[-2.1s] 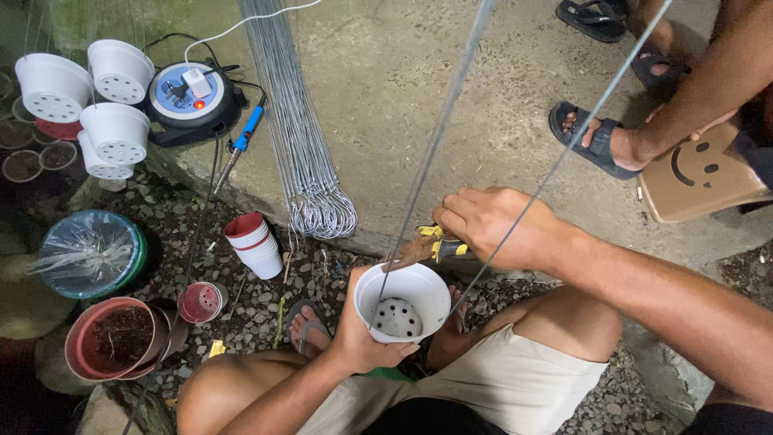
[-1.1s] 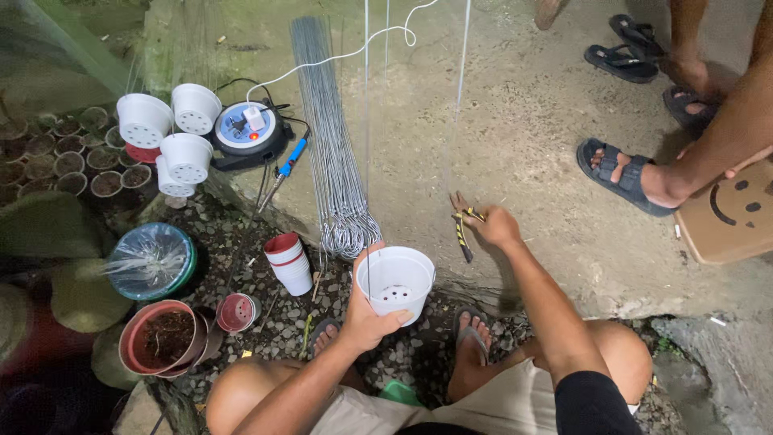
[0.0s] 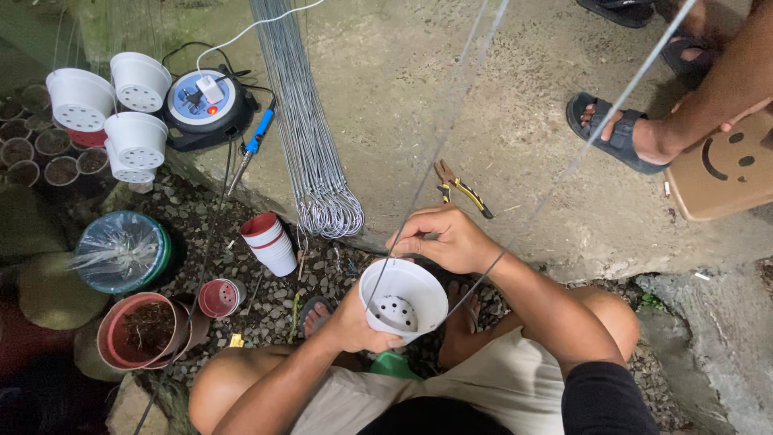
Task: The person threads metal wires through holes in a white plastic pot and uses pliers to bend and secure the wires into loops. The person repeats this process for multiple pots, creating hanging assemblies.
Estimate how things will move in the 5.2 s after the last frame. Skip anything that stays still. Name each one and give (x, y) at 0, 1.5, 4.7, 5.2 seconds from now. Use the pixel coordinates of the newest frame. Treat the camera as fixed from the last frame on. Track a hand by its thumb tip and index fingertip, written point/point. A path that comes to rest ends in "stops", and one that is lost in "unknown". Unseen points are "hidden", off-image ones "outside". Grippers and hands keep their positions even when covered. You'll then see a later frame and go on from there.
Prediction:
white plastic pot: (402, 301) (419, 370) hidden (387, 260)
three-strand metal wire hanger: (443, 135) (359, 114) hidden hidden
left hand: (400, 341)/(401, 267) (345, 118)/(363, 22) (370, 284)/(337, 243) (419, 270)/(362, 234)
right hand: (401, 247)/(399, 247) (392, 213)/(359, 195) unknown

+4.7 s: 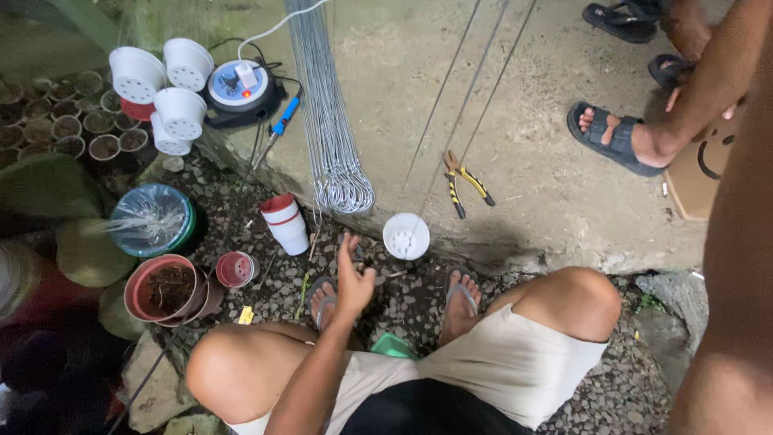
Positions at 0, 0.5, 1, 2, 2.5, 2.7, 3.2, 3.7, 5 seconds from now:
white plastic pot: hidden (393, 237) (395, 242) (396, 254) (400, 261) (406, 265) (409, 278) (400, 255) (388, 249)
three-strand metal wire hanger: hidden hidden (381, 119) (420, 114) (394, 129) (391, 132) (397, 142) (442, 125) (365, 101)
left hand: (376, 258)/(348, 220) (421, 247)/(371, 212) (420, 258)/(379, 219) (412, 288)/(377, 226) (416, 291)/(380, 230) (430, 300)/(391, 237) (423, 311)/(400, 247) (422, 289)/(385, 228) (408, 278)/(379, 226)

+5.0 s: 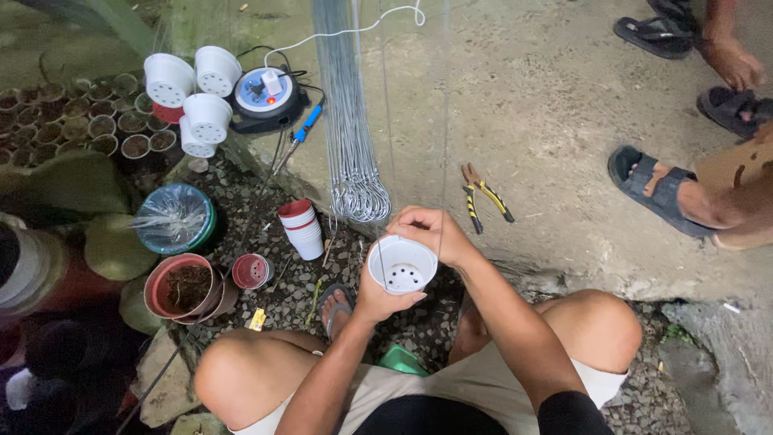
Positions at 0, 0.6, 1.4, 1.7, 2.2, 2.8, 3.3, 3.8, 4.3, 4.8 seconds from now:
white plastic pot: (402, 265) (407, 275) (415, 293) (406, 287) (399, 280) (403, 287) (405, 290) (406, 289) stops
yellow and black pliers: (479, 193) (479, 193) (478, 190) (477, 191) (485, 192) (473, 202) (454, 235) (450, 236) (451, 236) (453, 242)
three-strand metal wire hanger: (386, 115) (390, 145) (414, 158) (392, 152) (377, 145) (398, 157) (409, 159) (411, 159) (420, 160) (435, 161)
left hand: (420, 296)/(394, 240) (421, 307)/(401, 249) (434, 337)/(407, 259) (426, 329)/(399, 257) (422, 319)/(393, 253) (423, 329)/(393, 253) (424, 333)/(397, 256) (426, 329)/(395, 255) stops
right hand: (393, 229)/(389, 231) (401, 240)/(399, 240) (457, 199)/(492, 176) (457, 207)/(497, 186) (472, 198)/(502, 184) (487, 224)/(478, 207) (504, 248)/(469, 226) (488, 244)/(466, 230) (492, 243)/(470, 229) (475, 242)/(479, 223)

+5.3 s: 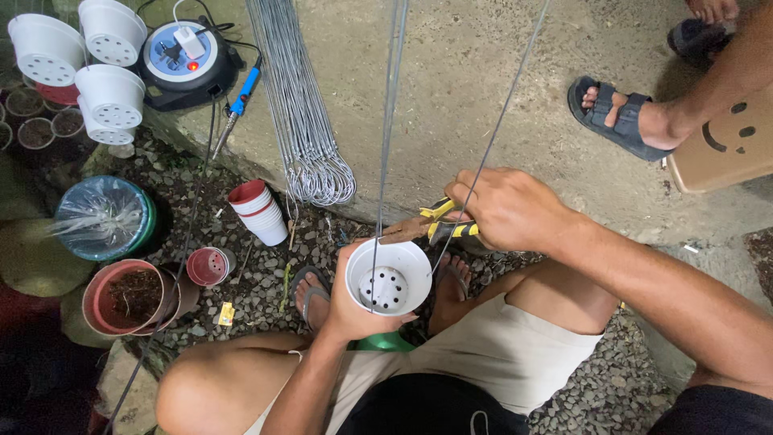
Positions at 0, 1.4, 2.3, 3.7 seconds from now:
white plastic pot: (388, 277) (320, 232) (62, 38) (28, 11)
yellow and black pliers: (430, 222) (426, 151) (423, 141) (423, 141)
three-strand metal wire hanger: (389, 127) (215, 75) outside hidden
left hand: (413, 318)/(375, 245) (354, 253)/(303, 210) (114, 14)/(17, 15) outside
right hand: (453, 219)/(458, 199) (418, 148)/(421, 145) (339, 162)/(360, 124) (343, 167)/(361, 137)

